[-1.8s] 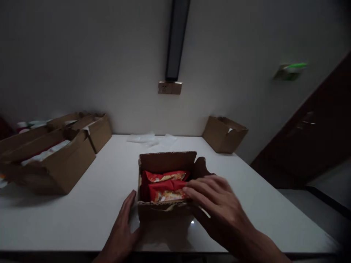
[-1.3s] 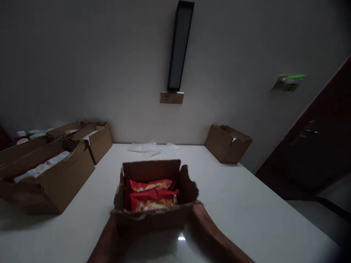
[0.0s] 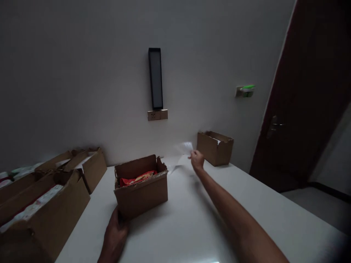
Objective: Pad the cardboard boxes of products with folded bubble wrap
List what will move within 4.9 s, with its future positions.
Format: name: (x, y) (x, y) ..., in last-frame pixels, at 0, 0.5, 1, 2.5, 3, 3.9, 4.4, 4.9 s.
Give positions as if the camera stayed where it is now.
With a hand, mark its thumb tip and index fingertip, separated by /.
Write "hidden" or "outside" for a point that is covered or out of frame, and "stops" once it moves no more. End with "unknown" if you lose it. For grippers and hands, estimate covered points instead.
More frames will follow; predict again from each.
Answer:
bubble wrap sheet: (183, 152) (179, 200) (181, 244) (179, 258) (169, 254) (118, 166) (119, 184) (123, 188)
left hand: (128, 216)/(124, 202) (140, 261)/(135, 230) (175, 255)/(167, 222) outside/(174, 248) (163, 255)/(151, 228) (126, 206)/(132, 200) (124, 207)/(130, 198) (121, 204)/(126, 194)
right hand: (186, 149)/(189, 149) (195, 208)/(192, 211) outside/(194, 248) outside/(188, 259) (185, 254)/(180, 247) (150, 163)/(148, 162) (141, 184)/(143, 188) (146, 186)/(146, 192)

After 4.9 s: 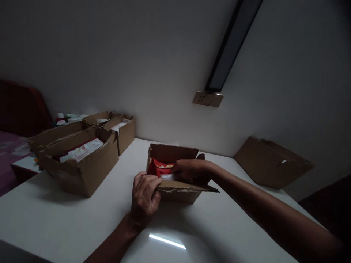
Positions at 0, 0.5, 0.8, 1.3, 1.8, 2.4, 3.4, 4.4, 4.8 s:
cardboard box of red snack packets: (177, 177) (175, 177) (181, 176) (181, 187) (139, 149) (139, 136) stops
cardboard box with white product carton: (271, 164) (271, 164) (271, 164) (271, 164) (271, 164) (271, 164) (269, 166) (187, 202) (159, 175)
bubble wrap sheet: (168, 177) (146, 132) stops
left hand: (156, 187)/(164, 180) (150, 180)/(139, 164) (166, 179)/(159, 166) (158, 212)/(148, 185) (140, 183)/(134, 166) (143, 166)/(136, 156) (162, 183)/(160, 174) (169, 219)/(160, 190) (145, 188)/(138, 175)
right hand: (179, 177)/(177, 183) (220, 191)/(216, 182) (205, 189)/(201, 180) (205, 191)/(199, 184) (148, 157)/(149, 149) (164, 150)/(165, 146) (272, 157)/(272, 160) (235, 231)/(216, 216) (199, 178)/(194, 174)

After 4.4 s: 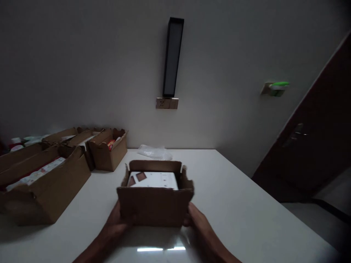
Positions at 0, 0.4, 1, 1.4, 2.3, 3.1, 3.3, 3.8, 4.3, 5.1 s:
cardboard box with white product carton: (156, 194) (131, 178) (132, 179) (136, 177) (132, 173) stops
bubble wrap sheet: hidden hidden (161, 153) (163, 150) (174, 194) (168, 232) (169, 237) (164, 255) (162, 246) (166, 181)
left hand: (136, 213)/(132, 191) (117, 193)/(111, 183) (117, 193)/(112, 185) (118, 191)/(113, 181) (118, 192)/(112, 181) (160, 260)/(166, 226) (162, 248)/(159, 214) outside/(164, 243) (153, 243)/(152, 219) (112, 195)/(104, 179)
right hand: (188, 205)/(178, 199) (167, 171)/(164, 169) (166, 149)/(168, 148) (163, 149)/(166, 148) (175, 220)/(167, 218) (186, 257)/(178, 244) outside/(187, 250) outside/(168, 259) (170, 242)/(169, 234) (171, 182)/(172, 176)

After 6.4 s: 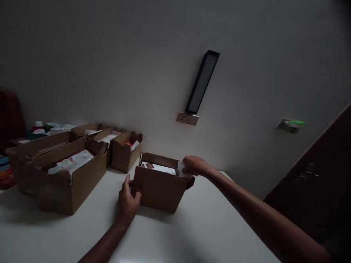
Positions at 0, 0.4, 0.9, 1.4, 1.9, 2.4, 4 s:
cardboard box with white product carton: (161, 183) (162, 182) (162, 182) (180, 191) (127, 191) (105, 172) (105, 172)
left hand: (137, 188)/(130, 174) (138, 188)/(131, 174) (138, 188)/(131, 174) (162, 207)/(154, 187) (112, 241)/(102, 216) (108, 248)/(113, 226) (156, 206)/(156, 199)

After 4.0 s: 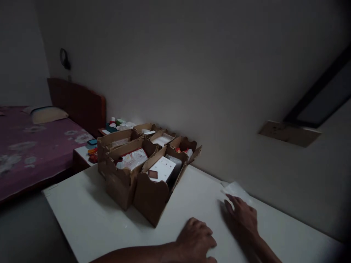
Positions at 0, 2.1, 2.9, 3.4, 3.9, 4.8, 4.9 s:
bubble wrap sheet: (162, 140) (162, 140) (201, 134) hidden hidden hidden hidden
bubble wrap sheet: (136, 160) (136, 160) (136, 160) (131, 159) (204, 159) hidden hidden
right hand: (226, 198)/(224, 194) (177, 133)/(180, 131) (205, 128)/(210, 133) (141, 157)/(139, 154) (216, 162)/(214, 160) unknown

